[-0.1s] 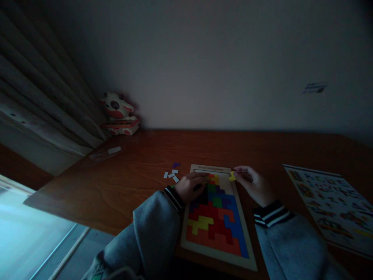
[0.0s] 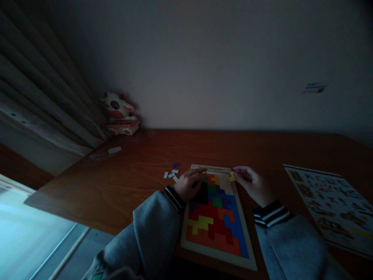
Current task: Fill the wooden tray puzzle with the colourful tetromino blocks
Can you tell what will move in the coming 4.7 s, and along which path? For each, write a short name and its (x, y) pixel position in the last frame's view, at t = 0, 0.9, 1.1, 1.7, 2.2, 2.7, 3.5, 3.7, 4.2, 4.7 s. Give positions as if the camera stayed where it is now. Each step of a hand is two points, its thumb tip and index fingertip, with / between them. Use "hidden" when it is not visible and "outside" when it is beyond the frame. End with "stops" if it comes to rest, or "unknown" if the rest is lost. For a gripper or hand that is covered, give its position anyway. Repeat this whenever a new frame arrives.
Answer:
yellow puzzle block: (232, 177) (233, 178) (232, 178) (233, 178) (231, 179) (224, 202) (226, 192) stops
yellow puzzle block: hidden (195, 167) (196, 167) (196, 166) (189, 166) (210, 190) (220, 183) stops
green puzzle block: hidden hidden hidden hidden hidden (169, 185) (169, 185) (168, 186) (182, 174) (199, 173)
left hand: (201, 181)/(209, 176) (193, 170)/(194, 168) (193, 167)/(193, 163) (194, 166)/(193, 163) (186, 166)/(186, 164) (207, 191)/(205, 186) (166, 192)/(170, 181) (169, 190)/(172, 180) (179, 179)/(180, 171) (198, 176)/(201, 172)
right hand: (234, 173)/(235, 171) (233, 173)/(233, 172) (233, 173)/(233, 172) (233, 173)/(233, 172) (231, 175)/(232, 173) (218, 195)/(215, 186) (221, 181)/(220, 182) (223, 181)/(221, 182) (223, 179)/(222, 180) (224, 179)/(223, 180)

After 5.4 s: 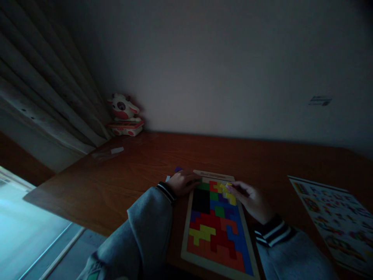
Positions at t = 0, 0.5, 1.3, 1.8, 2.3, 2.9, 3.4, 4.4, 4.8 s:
yellow puzzle block: (231, 199) (231, 199) (231, 198) (227, 196) (219, 190) (228, 184) (228, 184) (228, 183) (224, 185)
yellow puzzle block: (225, 190) (225, 190) (225, 189) (225, 190) (217, 188) (225, 182) (224, 183) (225, 182) (222, 183)
green puzzle block: (199, 180) (206, 186) (203, 187) (202, 187) (205, 192) (199, 179) stops
left hand: (199, 184)/(202, 180) (203, 193)/(208, 188) (210, 198)/(217, 194) (206, 188)/(207, 185) (214, 204)/(211, 192) (199, 178)/(201, 176) (204, 179)/(208, 178) (205, 179)/(206, 177) (208, 182)/(208, 180)
right hand: (229, 187)/(227, 188) (229, 187)/(227, 188) (229, 187)/(227, 186) (228, 188)/(226, 188) (224, 194)/(222, 191) (229, 186)/(230, 186) stops

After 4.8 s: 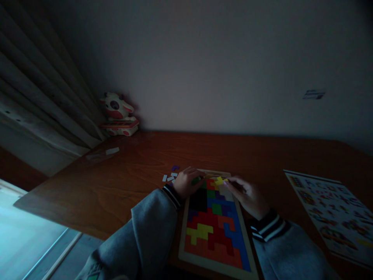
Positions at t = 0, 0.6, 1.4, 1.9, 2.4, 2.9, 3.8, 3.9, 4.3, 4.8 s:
yellow puzzle block: (221, 182) (215, 185) (206, 172) (207, 173) (206, 172) (212, 181) (183, 162) (179, 161) (174, 165) (176, 165)
yellow puzzle block: (219, 180) (213, 183) (205, 170) (206, 171) (206, 171) (211, 179) (183, 160) (179, 159) (175, 163) (177, 164)
small yellow puzzle block: (217, 184) (217, 184) (217, 184) (217, 183) (221, 184) (220, 183) (185, 160) (181, 159) (174, 161) (174, 163)
left hand: (205, 180)/(205, 177) (211, 187)/(211, 184) (202, 176)/(201, 176) (203, 176)/(202, 176) (203, 177)/(202, 176) (208, 185)/(209, 181) (183, 165)/(181, 167) (178, 164)/(176, 165) (173, 165)/(172, 163) (173, 165)/(171, 167)
right hand: (225, 183)/(223, 183) (221, 188)/(217, 186) (224, 188)/(218, 182) (221, 188)/(220, 182) (220, 186)/(220, 181) (220, 186)/(222, 184) (217, 190)/(209, 182) (217, 190)/(209, 182) (219, 186)/(216, 179) (217, 186)/(215, 179)

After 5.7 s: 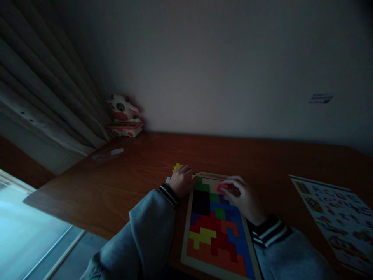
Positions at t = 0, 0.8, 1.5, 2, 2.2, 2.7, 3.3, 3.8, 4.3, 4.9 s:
orange U-shaped block: (222, 187) (214, 186) (181, 167) (186, 175) (183, 172) stops
violet puzzle block: (223, 199) (223, 199) (223, 199) (223, 199) (223, 199) (223, 199) (223, 198) (223, 197) (227, 198) (232, 187)
left hand: (197, 176)/(197, 175) (210, 188)/(208, 187) (183, 169)/(180, 172) (191, 173)/(190, 173) (202, 189)/(208, 184) (205, 194)/(210, 187) (213, 213)/(220, 207) (215, 211)/(220, 206) (215, 212)/(218, 208) (215, 213)/(218, 208)
right hand: (223, 188)/(222, 185) (221, 189)/(219, 186) (220, 197)/(210, 189) (223, 194)/(216, 188) (224, 194)/(218, 189) (226, 195)/(222, 191) (225, 197)/(219, 192) (224, 200)/(220, 195) (226, 196)/(225, 196) (235, 186)/(233, 180)

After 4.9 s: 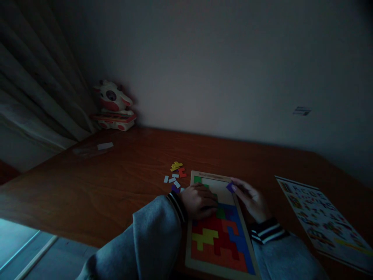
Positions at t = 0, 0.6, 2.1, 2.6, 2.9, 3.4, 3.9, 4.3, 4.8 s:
violet puzzle block: (231, 187) (229, 185) (228, 176) (227, 177) (227, 177) (230, 175) (232, 176) (230, 177) (233, 187)
dark purple puzzle block: (175, 189) (175, 189) (175, 189) (175, 189) (176, 191) (191, 181) (208, 182) (209, 182) (210, 186)
left hand: (217, 213)/(218, 208) (215, 207)/(216, 204) (173, 197)/(172, 187) (175, 195)/(174, 187) (175, 197)/(175, 188) (195, 184)/(192, 181) (208, 184)/(208, 180) (209, 185)/(210, 181) (209, 188)/(209, 182)
right hand: (234, 186)/(231, 180) (233, 188)/(232, 185) (231, 177)/(231, 176) (231, 177)/(230, 176) (230, 177)/(230, 176) (233, 176)/(229, 172) (234, 176)/(230, 172) (232, 179)/(232, 176) (234, 187)/(229, 182)

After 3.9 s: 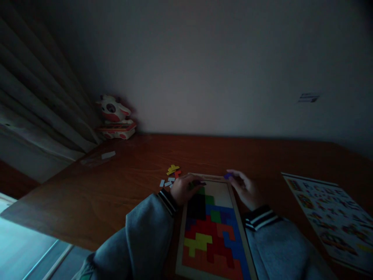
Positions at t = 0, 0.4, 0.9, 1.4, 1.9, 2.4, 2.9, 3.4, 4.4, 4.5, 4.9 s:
violet puzzle block: (228, 176) (225, 178) (229, 188) (225, 198) (225, 201) (228, 200) (228, 201) (228, 201) (226, 204) stops
dark purple puzzle block: (202, 184) (202, 184) (204, 188) (206, 193) (211, 196) (216, 201) (217, 204) (218, 205) (216, 201) stops
left hand: (202, 186)/(202, 181) (202, 187)/(205, 182) (203, 190)/(203, 184) (206, 195)/(207, 188) (214, 198)/(213, 190) (219, 204)/(218, 197) (217, 209)/(219, 205) (216, 213)/(219, 208) (216, 214)/(219, 210) (215, 214)/(219, 210) (207, 200)/(211, 197)
right hand: (229, 176)/(227, 172) (228, 179)/(229, 176) (229, 188)/(226, 183) (226, 198)/(224, 195) (226, 201)/(225, 197) (227, 197)/(225, 195) (227, 198)/(225, 195) (227, 198)/(225, 196) (224, 200)/(224, 195) (224, 200)/(224, 195) (225, 197)/(225, 195)

